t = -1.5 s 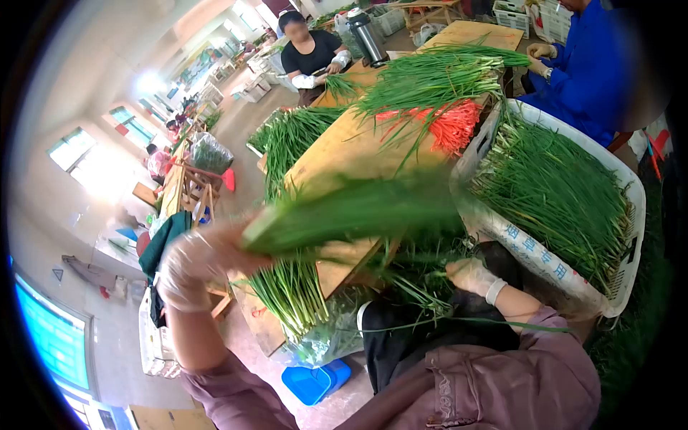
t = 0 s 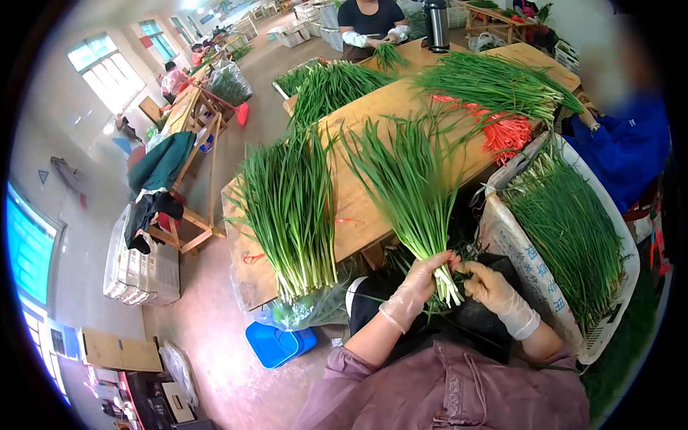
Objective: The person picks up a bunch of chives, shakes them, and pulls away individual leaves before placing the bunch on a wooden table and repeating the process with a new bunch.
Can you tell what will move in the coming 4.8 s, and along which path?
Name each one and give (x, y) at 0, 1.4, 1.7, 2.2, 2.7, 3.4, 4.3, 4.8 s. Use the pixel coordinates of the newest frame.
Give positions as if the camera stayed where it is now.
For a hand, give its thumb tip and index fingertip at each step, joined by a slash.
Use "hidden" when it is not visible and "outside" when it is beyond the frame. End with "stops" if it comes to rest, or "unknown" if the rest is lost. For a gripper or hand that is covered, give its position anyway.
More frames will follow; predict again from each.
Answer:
bunch of green chives: (414, 204) (413, 209) (414, 204) (403, 209) (448, 198) (421, 43) (342, 73) (366, 71)
left hand: (446, 249)/(448, 242) (435, 258)/(440, 244) (433, 257)/(441, 242) (444, 271)/(446, 264) (455, 291)/(437, 274) (477, 89)/(451, 65) (384, 70)/(373, 69) (406, 71)/(391, 62)
right hand: (463, 291)/(462, 269) (488, 300)/(487, 307) (462, 243)/(469, 222) (466, 231)/(437, 254) (426, 262)/(449, 225) (415, 137)/(432, 92) (404, 193)/(402, 146) (399, 188)/(394, 172)

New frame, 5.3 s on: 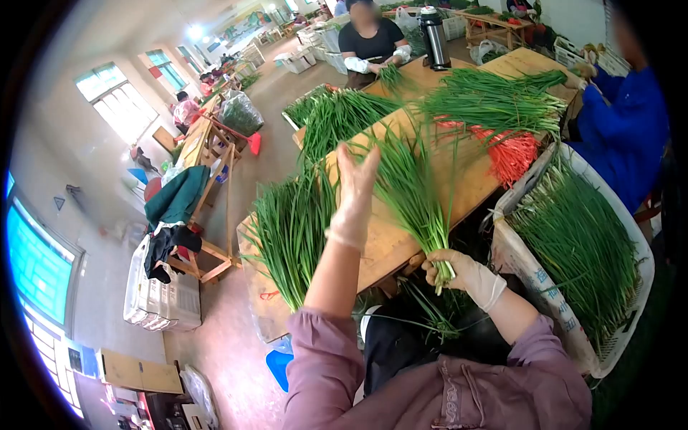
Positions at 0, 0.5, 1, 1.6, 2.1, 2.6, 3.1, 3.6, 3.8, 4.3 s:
bunch of green chives: (414, 193) (405, 222) (411, 214) (413, 217) (412, 219) stops
left hand: (383, 168)/(355, 154) (439, 263)/(452, 262) (450, 254)/(456, 248) (458, 254)/(464, 251) (452, 266)/(467, 254) (439, 269)/(461, 251) (434, 262)/(459, 251) (431, 270)/(458, 254) (436, 268)/(456, 255) (449, 270)/(456, 254)
right hand: (432, 251)/(420, 253) (432, 286)/(423, 299) (460, 315)/(467, 296) (453, 319)/(472, 314) (491, 327)/(500, 328) (454, 312)/(452, 313) (452, 312)/(453, 312) (459, 305)/(467, 307) (451, 303)/(462, 305) (451, 283)/(463, 283)

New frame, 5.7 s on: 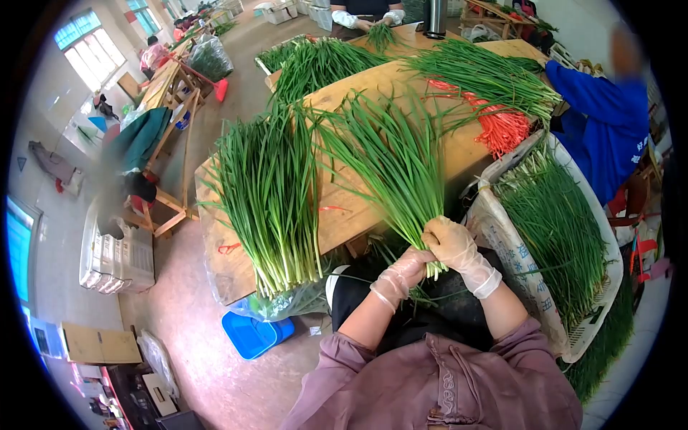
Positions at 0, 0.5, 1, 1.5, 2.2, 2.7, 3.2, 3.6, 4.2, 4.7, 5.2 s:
bunch of green chives: (400, 174) (401, 174) (401, 176) (401, 176) (399, 174) (409, 193) (408, 192) (407, 192) (417, 210) (438, 60) (430, 68)
left hand: (438, 252)/(442, 235) (422, 227)/(443, 227) (440, 234)/(446, 222) (443, 237)/(448, 224) (442, 240)/(449, 239) (435, 264)/(446, 262) (435, 266)/(444, 262) (434, 266)/(444, 262) (444, 298)/(456, 293) (413, 186)/(363, 120) (374, 170)/(352, 151)
right hand: (427, 235)/(430, 229) (469, 260)/(465, 265) (444, 256)/(454, 256) (448, 252)/(450, 256) (462, 243)/(441, 245) (443, 168)/(441, 159) (453, 53)/(444, 54) (508, 260)/(504, 224) (444, 219)/(397, 211) (396, 116)/(392, 98) (358, 123)/(365, 109)

